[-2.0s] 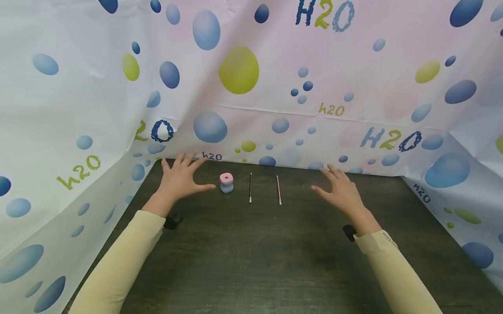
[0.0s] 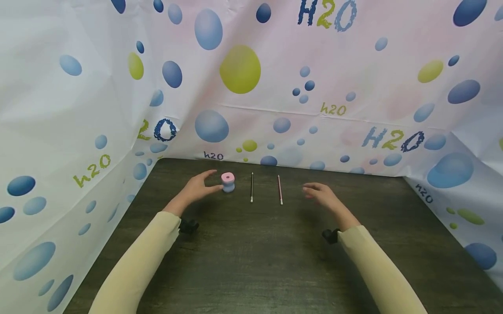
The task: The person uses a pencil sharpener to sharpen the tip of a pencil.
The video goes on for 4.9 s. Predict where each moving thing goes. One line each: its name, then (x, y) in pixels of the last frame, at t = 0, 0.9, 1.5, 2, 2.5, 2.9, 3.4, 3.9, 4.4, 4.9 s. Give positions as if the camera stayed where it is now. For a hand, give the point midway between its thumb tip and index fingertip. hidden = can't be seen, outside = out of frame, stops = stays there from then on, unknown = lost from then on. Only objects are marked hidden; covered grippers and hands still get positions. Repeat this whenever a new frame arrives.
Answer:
right hand: (304, 187) (290, 184) (286, 184) (285, 184) (283, 185) (281, 188) (279, 190) (279, 190) (282, 188) (285, 186)

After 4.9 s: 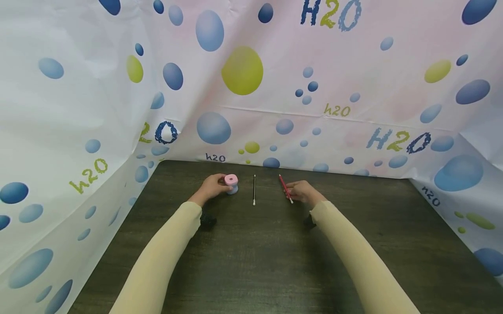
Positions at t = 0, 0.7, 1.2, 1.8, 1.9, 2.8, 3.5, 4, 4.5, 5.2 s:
blue pencil sharpener with pink lid: (232, 184) (231, 183) (231, 182) (226, 180) (226, 179) (229, 172) (230, 174) (230, 179) (228, 184) (227, 196)
red pencil: (286, 189) (287, 187) (288, 187) (289, 187) (291, 186) (299, 172) (304, 173) (305, 178) (305, 187) (303, 200)
left hand: (229, 183) (228, 182) (228, 181) (224, 179) (223, 178) (226, 172) (227, 174) (227, 180) (225, 186) (225, 197)
right hand: (287, 188) (287, 188) (288, 187) (290, 186) (290, 185) (300, 171) (304, 173) (304, 178) (305, 187) (303, 202)

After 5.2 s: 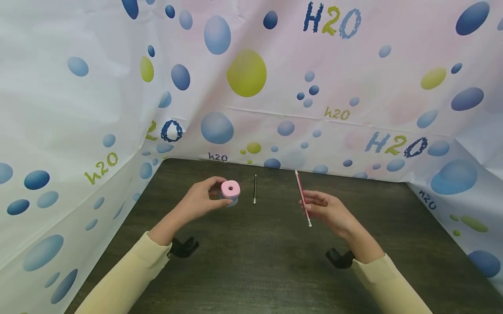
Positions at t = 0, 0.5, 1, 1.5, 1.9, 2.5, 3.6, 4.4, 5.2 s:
blue pencil sharpener with pink lid: (230, 192) (233, 202) (237, 205) (242, 201) (245, 202) (245, 204) (244, 205) (247, 210) (250, 209)
red pencil: (303, 198) (297, 207) (290, 208) (282, 209) (281, 212) (279, 212) (276, 212) (277, 211) (280, 214)
left hand: (228, 193) (231, 201) (237, 204) (239, 199) (244, 199) (245, 201) (247, 204) (250, 207) (253, 208)
right hand: (303, 199) (297, 209) (290, 210) (284, 211) (282, 214) (281, 215) (281, 215) (279, 212) (275, 215)

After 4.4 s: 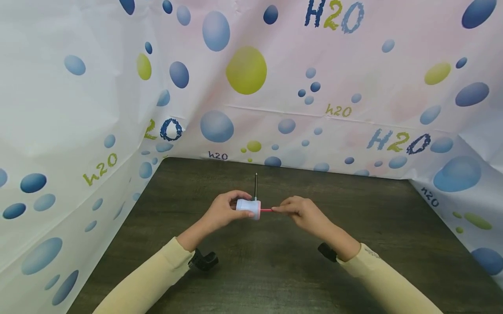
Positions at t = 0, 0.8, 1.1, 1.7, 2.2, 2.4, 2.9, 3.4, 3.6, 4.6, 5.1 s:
blue pencil sharpener with pink lid: (248, 209) (251, 209) (252, 204) (253, 203) (255, 204) (255, 206) (255, 199) (256, 200) (256, 202) (256, 204) (261, 198)
red pencil: (278, 210) (281, 213) (282, 208) (283, 204) (285, 205) (285, 207) (284, 203) (285, 202) (285, 204) (286, 206) (291, 202)
left hand: (251, 207) (254, 208) (252, 201) (244, 205) (245, 205) (246, 207) (249, 192) (246, 205) (246, 207) (245, 204) (244, 195)

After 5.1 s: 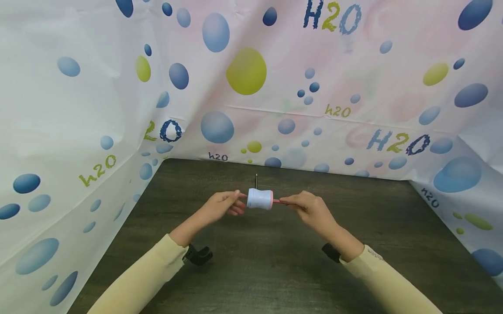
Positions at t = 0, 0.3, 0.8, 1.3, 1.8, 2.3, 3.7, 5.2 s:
blue pencil sharpener with pink lid: (260, 199) (259, 206) (259, 207) (262, 202) (262, 207) (264, 209) (263, 205) (258, 203)
red pencil: (290, 202) (288, 206) (288, 208) (291, 208) (292, 207) (293, 213) (292, 203) (287, 205)
left hand: (244, 196) (249, 205) (249, 207) (252, 196) (252, 205) (256, 209) (254, 206) (249, 205)

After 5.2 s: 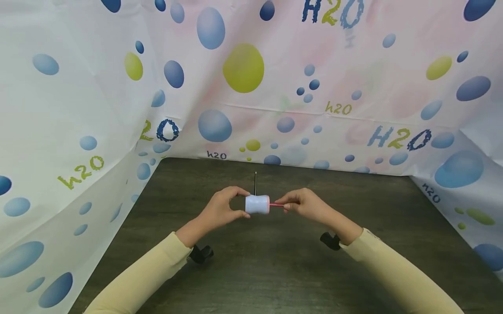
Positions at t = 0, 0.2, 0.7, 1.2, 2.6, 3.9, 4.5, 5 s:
left hand: (248, 206) (249, 196) (246, 196) (249, 206) (250, 204) (247, 198) (250, 210) (249, 209)

